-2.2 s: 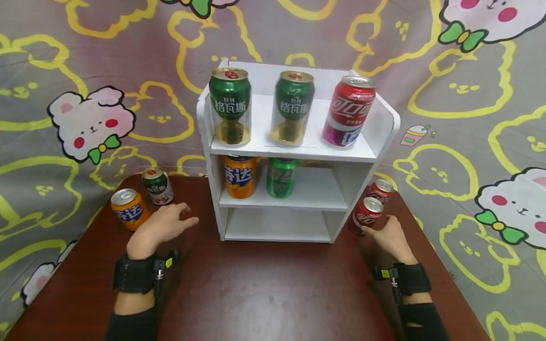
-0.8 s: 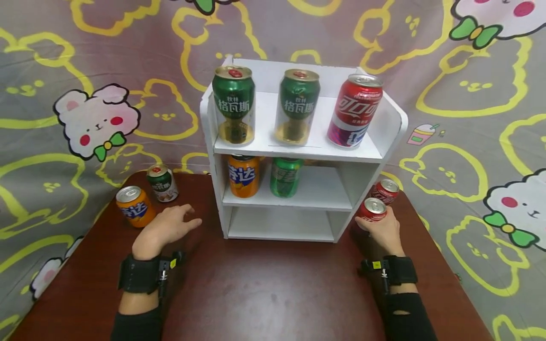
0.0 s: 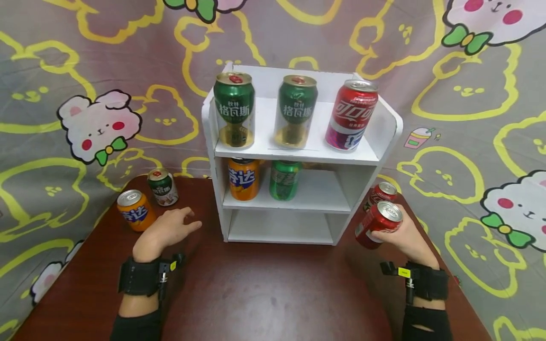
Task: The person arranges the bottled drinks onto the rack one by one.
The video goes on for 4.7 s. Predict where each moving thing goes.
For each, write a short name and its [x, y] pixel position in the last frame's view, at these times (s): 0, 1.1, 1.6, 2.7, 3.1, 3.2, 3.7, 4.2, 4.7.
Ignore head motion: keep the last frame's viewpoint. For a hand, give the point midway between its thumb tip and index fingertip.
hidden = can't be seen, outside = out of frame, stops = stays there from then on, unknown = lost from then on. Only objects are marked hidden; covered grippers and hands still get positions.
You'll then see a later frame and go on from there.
red and magenta Coca-Cola can: [378, 224] [350, 224] [340, 207] [329, 191] [330, 190] [330, 189] [330, 188] stops
right hand: [377, 220] [348, 220] [336, 200] [327, 183] [322, 190] [321, 190] [321, 190] [321, 188] [322, 184]

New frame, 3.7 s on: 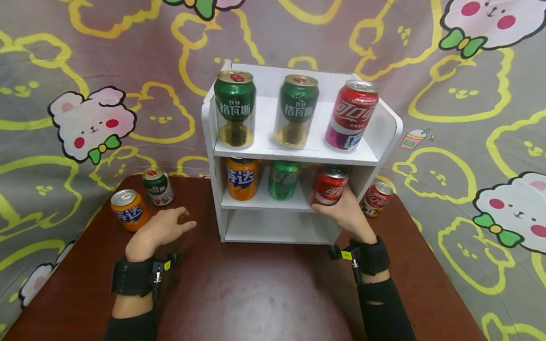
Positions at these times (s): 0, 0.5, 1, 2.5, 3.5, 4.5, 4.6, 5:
right hand: [319, 190] [320, 188] [321, 184] [323, 181] [324, 179] [323, 179] [323, 179] [327, 184]

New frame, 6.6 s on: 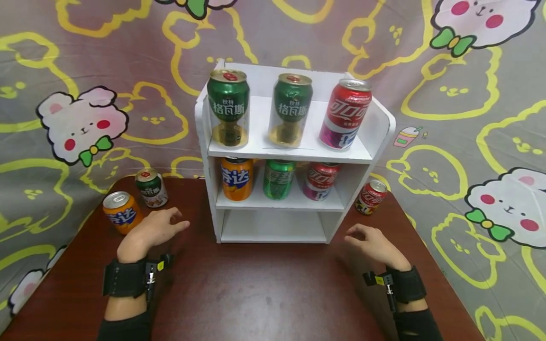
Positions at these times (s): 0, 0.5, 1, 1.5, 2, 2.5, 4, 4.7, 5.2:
red and yellow Coca-Cola can: [370, 197] [370, 197] [370, 197] [370, 196] [370, 196] [370, 195] [371, 216] [362, 234] [336, 245]
right hand: [345, 238] [353, 233] [375, 211] [377, 195] [373, 193] [371, 191] [369, 210] [358, 232] [331, 246]

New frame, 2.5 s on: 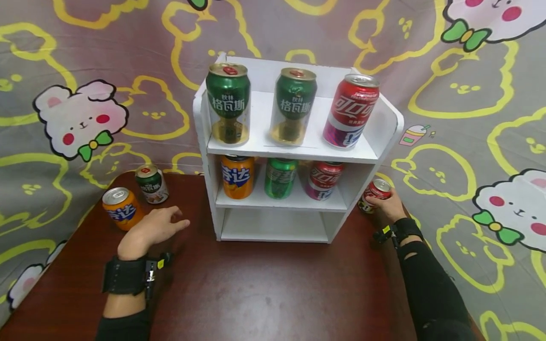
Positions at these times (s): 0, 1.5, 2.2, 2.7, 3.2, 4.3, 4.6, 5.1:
red and yellow Coca-Cola can: [375, 195] [375, 218] [365, 237] [338, 250] [307, 247] [286, 232] [278, 229] [266, 225]
right hand: [375, 191] [373, 210] [361, 233] [333, 247] [300, 246] [278, 228] [269, 227] [258, 223]

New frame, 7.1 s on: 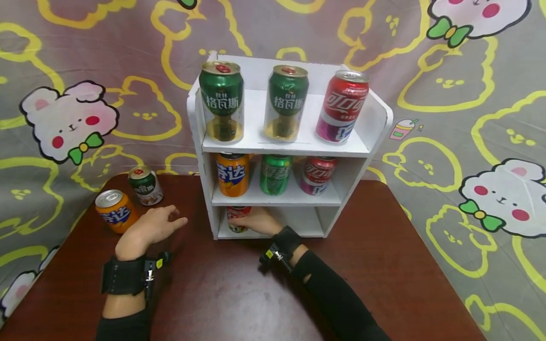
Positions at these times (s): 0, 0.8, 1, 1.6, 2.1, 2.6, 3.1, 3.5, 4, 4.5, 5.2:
left hand: [183, 219] [184, 220] [185, 219] [183, 220] [181, 220] [181, 219] [180, 218] [180, 218] [181, 217] [179, 216] [112, 192]
right hand: [231, 208] [232, 217] [231, 216] [232, 213] [231, 214] [228, 216] [226, 213] [235, 215] [286, 236] [313, 246] [319, 249]

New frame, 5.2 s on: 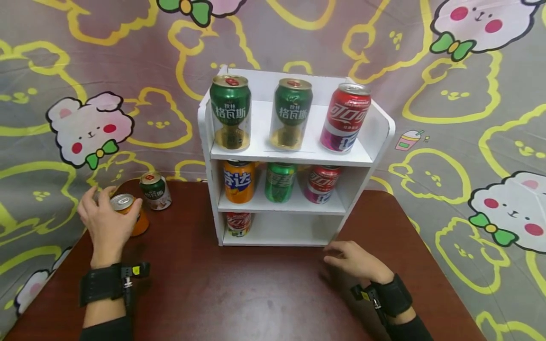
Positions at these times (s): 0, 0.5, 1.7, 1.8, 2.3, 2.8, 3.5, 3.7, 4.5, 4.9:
orange Fanta can: [130, 215] [129, 215] [126, 216] [128, 214] [151, 231] [174, 250] [212, 259] [223, 258] [260, 246] [269, 241]
left hand: [125, 196] [121, 203] [124, 207] [125, 206] [151, 223] [178, 241] [220, 255] [231, 254] [268, 242] [276, 238]

